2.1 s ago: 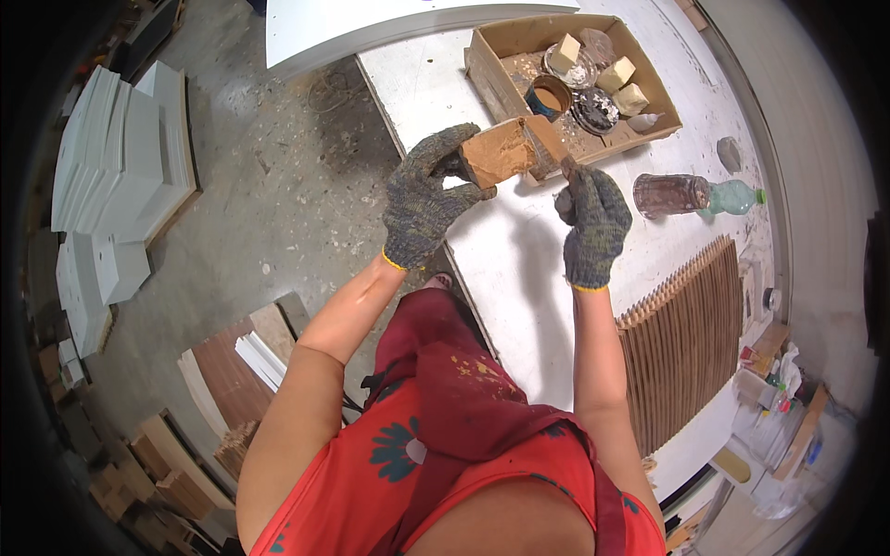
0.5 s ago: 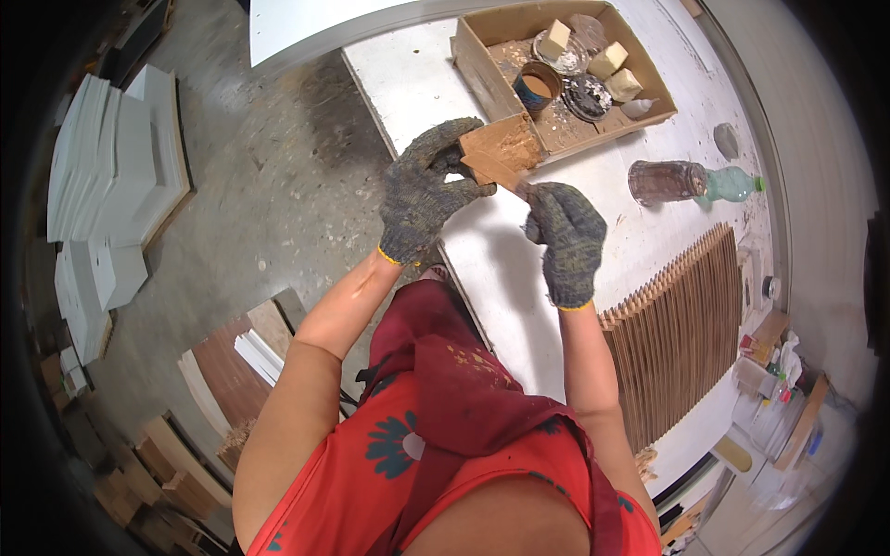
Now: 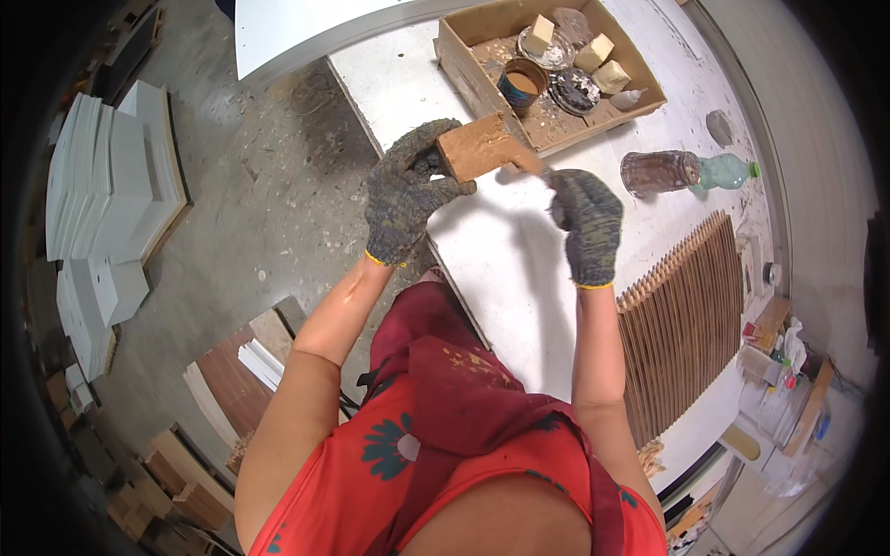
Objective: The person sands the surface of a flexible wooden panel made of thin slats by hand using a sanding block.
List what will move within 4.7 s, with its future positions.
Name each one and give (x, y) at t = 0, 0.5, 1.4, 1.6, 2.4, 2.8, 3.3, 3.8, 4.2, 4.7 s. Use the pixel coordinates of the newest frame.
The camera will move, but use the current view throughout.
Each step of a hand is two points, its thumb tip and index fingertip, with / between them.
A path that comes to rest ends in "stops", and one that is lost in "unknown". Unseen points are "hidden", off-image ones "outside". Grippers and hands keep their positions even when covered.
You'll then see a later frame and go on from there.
sanding block: (476, 147) (482, 142) (475, 146) (491, 161) (462, 180) (466, 173) (453, 197) (509, 268) (580, 412) (639, 429)
flat putty spatula: (526, 158) (544, 164) (547, 179) (536, 172) (577, 90) (577, 90) (577, 90) (577, 90) hidden hidden
brown-stained jar: (659, 171) (659, 171) (659, 171) (659, 171) (659, 171) (662, 180) (561, 81) (536, 83) stops
left hand: (472, 192)/(448, 127) (477, 185)/(455, 124) (469, 182)/(454, 131) (476, 201)/(460, 135) (457, 221)/(436, 161) (457, 205)/(440, 160) (436, 224)/(423, 186) (488, 297)/(504, 235) (562, 414)/(604, 393) (576, 382)/(589, 340)
right hand: (563, 180)/(552, 181) (576, 184)/(565, 183) (568, 206)/(571, 186) (554, 190)/(552, 172) (622, 97)/(637, 81) (685, 168)/(699, 156) (559, 42)/(575, 22) (572, 271)/(538, 264) (613, 407)/(568, 395) (642, 446)/(638, 418)

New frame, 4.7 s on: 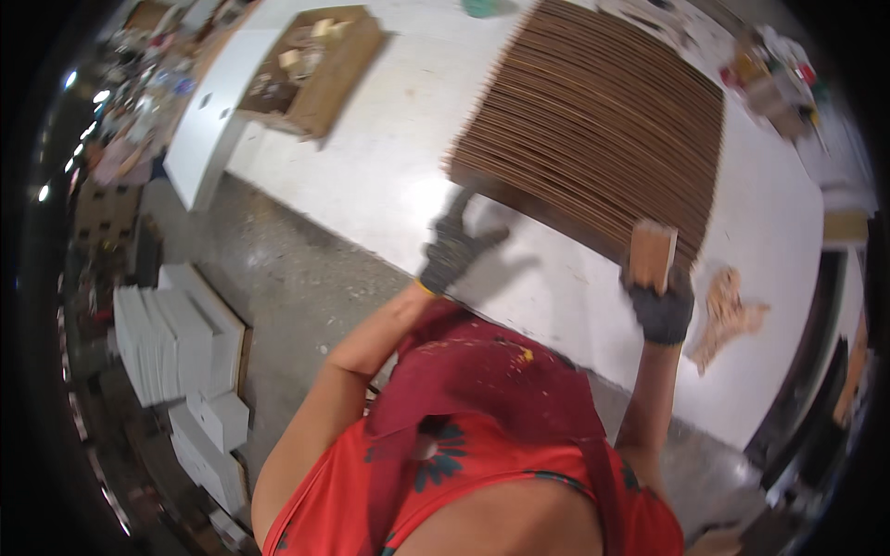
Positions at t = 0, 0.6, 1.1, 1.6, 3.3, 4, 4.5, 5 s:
sanding block: (651, 254) (591, 193) (568, 197) (709, 156) (715, 192) (663, 230) (661, 231) (631, 237)
left hand: (502, 239)/(477, 188) (503, 181)/(494, 136) (502, 182)/(497, 137) (502, 185)/(499, 137) (492, 179)/(486, 141) (485, 176)/(483, 139) stops
right hand: (669, 273)/(643, 243) (593, 216)/(586, 184) (575, 219)/(559, 193) (700, 166)/(704, 157) (707, 200)/(705, 187) (653, 236)/(651, 226) (656, 236)/(655, 229) (621, 251)/(626, 226)

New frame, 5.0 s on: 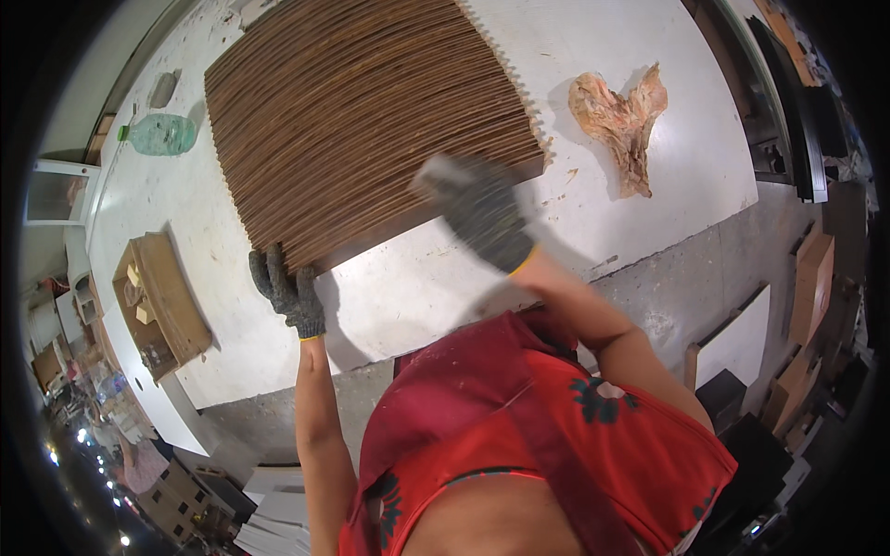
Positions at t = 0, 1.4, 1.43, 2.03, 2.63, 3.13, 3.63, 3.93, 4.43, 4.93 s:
sanding block: (439, 178) (422, 45) (437, 28) (342, 49) (249, 168) (273, 75) (389, 5) (269, 223) (258, 202) (232, 186)
left hand: (302, 264)/(273, 248) (320, 260)/(260, 264) (320, 259)/(260, 264) (314, 258)/(255, 266) (315, 255)/(256, 266) (313, 257)/(256, 266) (315, 259)/(258, 264) (313, 265)/(260, 269) stops
right hand: (449, 195)/(422, 180) (420, 50)/(420, 39) (424, 43)/(425, 34) (338, 66)/(336, 61) (254, 188)/(253, 175) (265, 96)/(274, 84) (372, 13)/(381, 4) (277, 208)/(268, 208) (256, 185)/(256, 179) (238, 196)/(240, 191)

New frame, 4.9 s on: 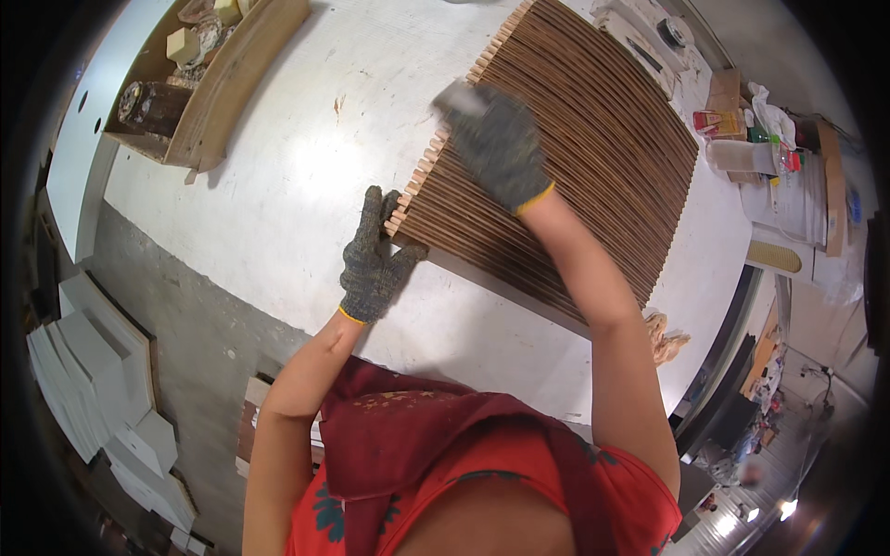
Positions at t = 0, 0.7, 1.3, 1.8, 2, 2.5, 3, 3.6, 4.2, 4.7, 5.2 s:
sanding block: (460, 101) (613, 86) (684, 193) (636, 184) (686, 242) (633, 193) (490, 164) (566, 180) (679, 181) (628, 75) (548, 20)
left hand: (424, 249)/(372, 189) (421, 249)/(377, 189) (419, 249)/(378, 189) (404, 250)/(367, 191) (409, 249)/(369, 189) (401, 247)/(360, 190) (396, 241)/(358, 186) (397, 245)/(358, 187) (399, 247)/(361, 194) (466, 51)/(462, 33) (482, 38)/(473, 21)
right hand: (457, 118)/(457, 113) (592, 88)/(591, 81) (673, 186)/(673, 180) (623, 194)/(626, 181) (678, 238)/(684, 231) (625, 203)/(630, 191) (499, 183)/(498, 168) (576, 209)/(573, 187) (678, 186)/(679, 180) (616, 72)/(618, 73) (541, 29)/(534, 13)

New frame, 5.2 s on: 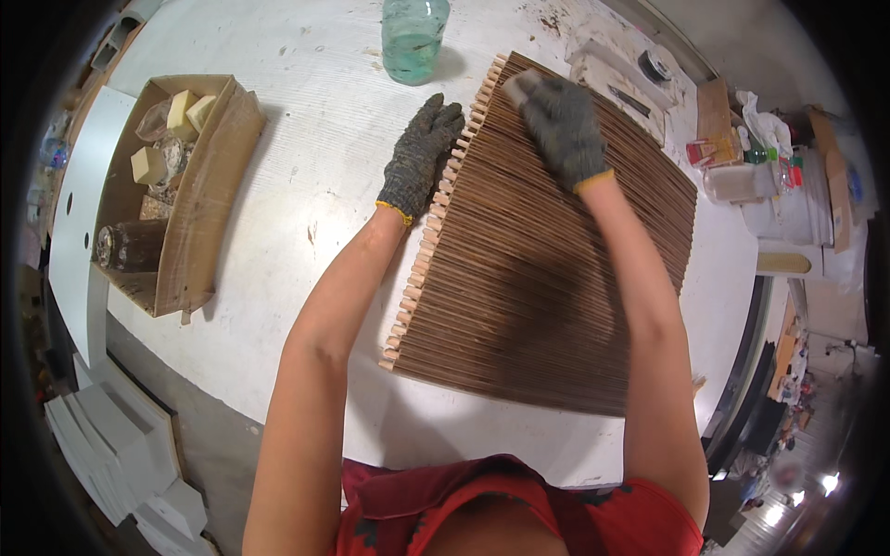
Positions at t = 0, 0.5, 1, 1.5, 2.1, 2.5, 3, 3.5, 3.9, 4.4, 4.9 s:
sanding block: (523, 88) (509, 100) (508, 63) (523, 57) (631, 130) (707, 209) (581, 113) (574, 117) (653, 149) (511, 60) (706, 191)
left hand: (453, 125)/(442, 100) (460, 108)/(448, 86) (481, 83)/(468, 51) (494, 76)/(501, 46) (489, 72)/(500, 53) (489, 71)/(499, 53) (480, 68)/(492, 52) (487, 67)/(499, 52) (485, 74)/(500, 54) (484, 72)/(488, 39) (490, 75)/(498, 43)
right hand: (517, 101)/(507, 81) (508, 108)/(504, 87) (507, 68)/(512, 54) (511, 61)/(523, 51) (626, 133)/(631, 123) (705, 201)/(708, 204) (571, 126)/(569, 113) (586, 134)/(576, 119) (646, 153)/(645, 144) (502, 68)/(505, 58) (695, 187)/(700, 186)

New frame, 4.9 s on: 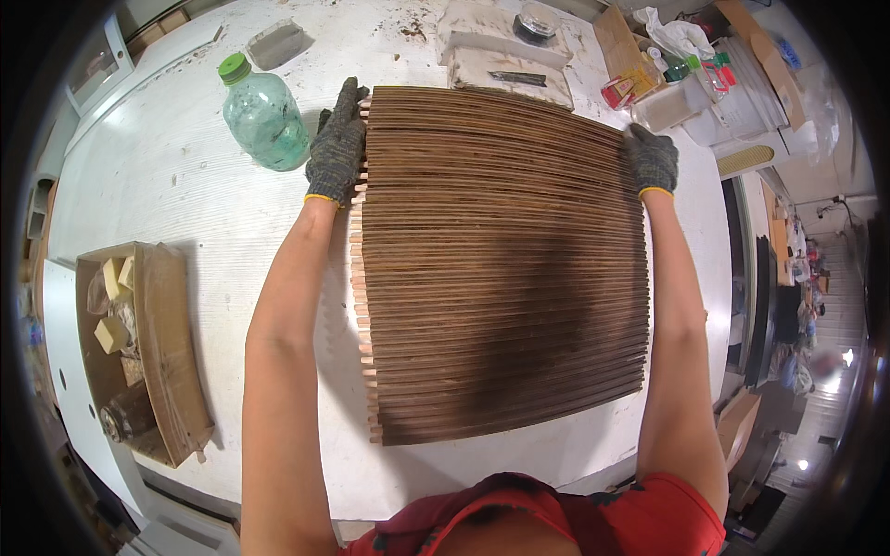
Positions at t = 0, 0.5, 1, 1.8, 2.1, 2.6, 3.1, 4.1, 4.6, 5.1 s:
sanding block: (636, 132) (374, 83) (628, 138) (618, 170) (576, 171) (497, 152) (551, 131) (616, 144) (641, 170) (665, 212)
left hand: (363, 119)/(359, 81) (354, 117)/(343, 80) (358, 119)/(352, 82) (353, 120)/(344, 86) (348, 116)/(343, 83) (351, 123)/(348, 86) (356, 121)/(356, 86) (360, 117)/(358, 85) (436, 195)/(439, 144) (432, 194)/(436, 145)
right hand: (622, 133)/(628, 128) (373, 103)/(370, 92) (618, 136)/(623, 134) (625, 189)/(628, 172) (567, 190)/(564, 182) (501, 176)/(483, 159) (537, 145)/(535, 135) (596, 155)/(595, 134) (630, 169)/(631, 161) (658, 206)/(657, 201)

